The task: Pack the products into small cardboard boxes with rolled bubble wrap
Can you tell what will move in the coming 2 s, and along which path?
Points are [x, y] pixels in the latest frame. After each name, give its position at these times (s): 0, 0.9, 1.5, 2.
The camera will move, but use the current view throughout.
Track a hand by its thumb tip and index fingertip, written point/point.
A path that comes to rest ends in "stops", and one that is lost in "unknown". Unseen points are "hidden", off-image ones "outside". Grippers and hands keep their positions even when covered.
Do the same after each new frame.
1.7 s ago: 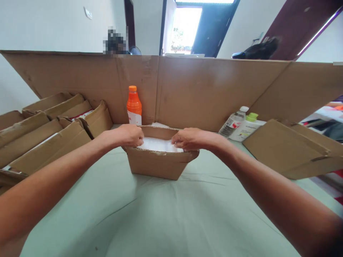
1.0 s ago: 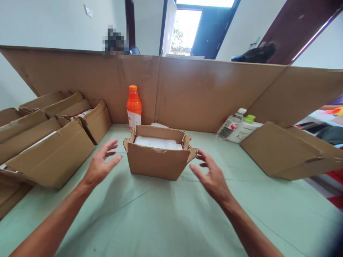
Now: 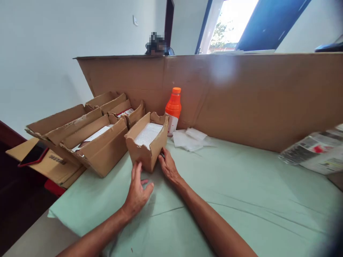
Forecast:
small cardboard box: [147, 142] [144, 126] stops
left hand: [151, 181]/[141, 162] [152, 155]/[149, 147] [175, 186]/[168, 173] outside/[260, 245]
right hand: [159, 156]/[160, 145] [150, 155]/[150, 150] [272, 205]/[264, 200] unknown

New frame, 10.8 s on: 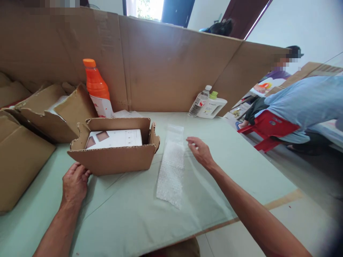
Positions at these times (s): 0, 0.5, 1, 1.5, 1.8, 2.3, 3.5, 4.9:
long bubble wrap strip: [171, 168] [171, 168] [174, 169] [183, 155] [179, 151] [178, 150] [173, 170] [174, 171]
right hand: [189, 144]/[185, 140] [192, 178]/[185, 174] [182, 168]/[174, 166] [194, 160]/[189, 153] [195, 163]/[192, 154] [180, 167]/[175, 162] [193, 188]/[190, 179] [178, 184]/[172, 175]

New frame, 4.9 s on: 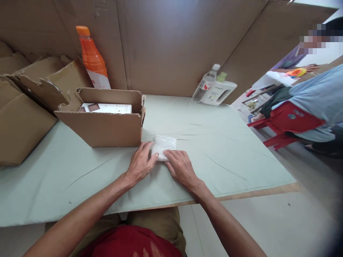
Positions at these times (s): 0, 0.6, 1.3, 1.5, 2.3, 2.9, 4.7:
cardboard box with white product carton: [106, 120] [106, 120] [106, 120] [106, 120] [106, 120] [106, 120] [29, 123]
long bubble wrap strip: [163, 148] [152, 171] [148, 175] [143, 171] [135, 101] [135, 107] [45, 95]
left hand: [155, 154]/[154, 144] [151, 172]/[147, 154] [142, 185]/[147, 162] [135, 181]/[140, 155] [122, 153]/[127, 144] [122, 152]/[129, 146] [49, 160]/[22, 153]
right hand: [167, 160]/[162, 153] [161, 174]/[162, 160] [156, 178]/[154, 160] [158, 165]/[156, 161] [141, 95]/[144, 90] [136, 102]/[140, 104] [81, 142]/[75, 128]

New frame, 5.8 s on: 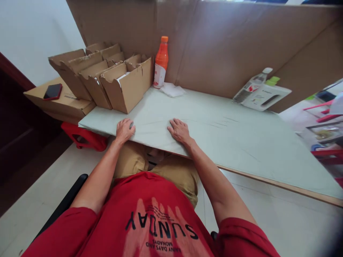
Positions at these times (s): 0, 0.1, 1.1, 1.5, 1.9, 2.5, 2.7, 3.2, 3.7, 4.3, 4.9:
long bubble wrap strip: [135, 75] [135, 75] [135, 75] [135, 75] [135, 75] [131, 67] [144, 47] [173, 76] [158, 63] [158, 63] hidden
folded bubble wrap sheet: [142, 64] [142, 64] [142, 64] [142, 64] [142, 64] [142, 64] [142, 64] [142, 64] [143, 64] [149, 43] [172, 81]
left hand: [133, 126]/[134, 122] [133, 126]/[134, 122] [149, 119]/[153, 115] [162, 114]/[163, 113] stops
right hand: [168, 127]/[169, 121] [172, 128]/[173, 123] [176, 131]/[176, 125] unknown

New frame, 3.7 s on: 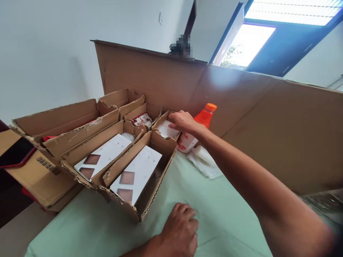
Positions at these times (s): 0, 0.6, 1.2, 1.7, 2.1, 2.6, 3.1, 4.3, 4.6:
folded bubble wrap sheet: [168, 128] [190, 116] [202, 153] [203, 154] [204, 155] [205, 156] [205, 156] hidden hidden
bubble wrap roll: [128, 136] [128, 136] [128, 136] [128, 136] [128, 136] [168, 115] [212, 146] hidden hidden
right hand: [172, 126]/[171, 123] [198, 114]/[197, 110] [203, 149]/[204, 146] [143, 129]/[135, 127] [133, 136]/[128, 138] [189, 114]/[184, 115] [223, 153]/[219, 146] [142, 124]/[143, 124] [141, 127]/[142, 126]

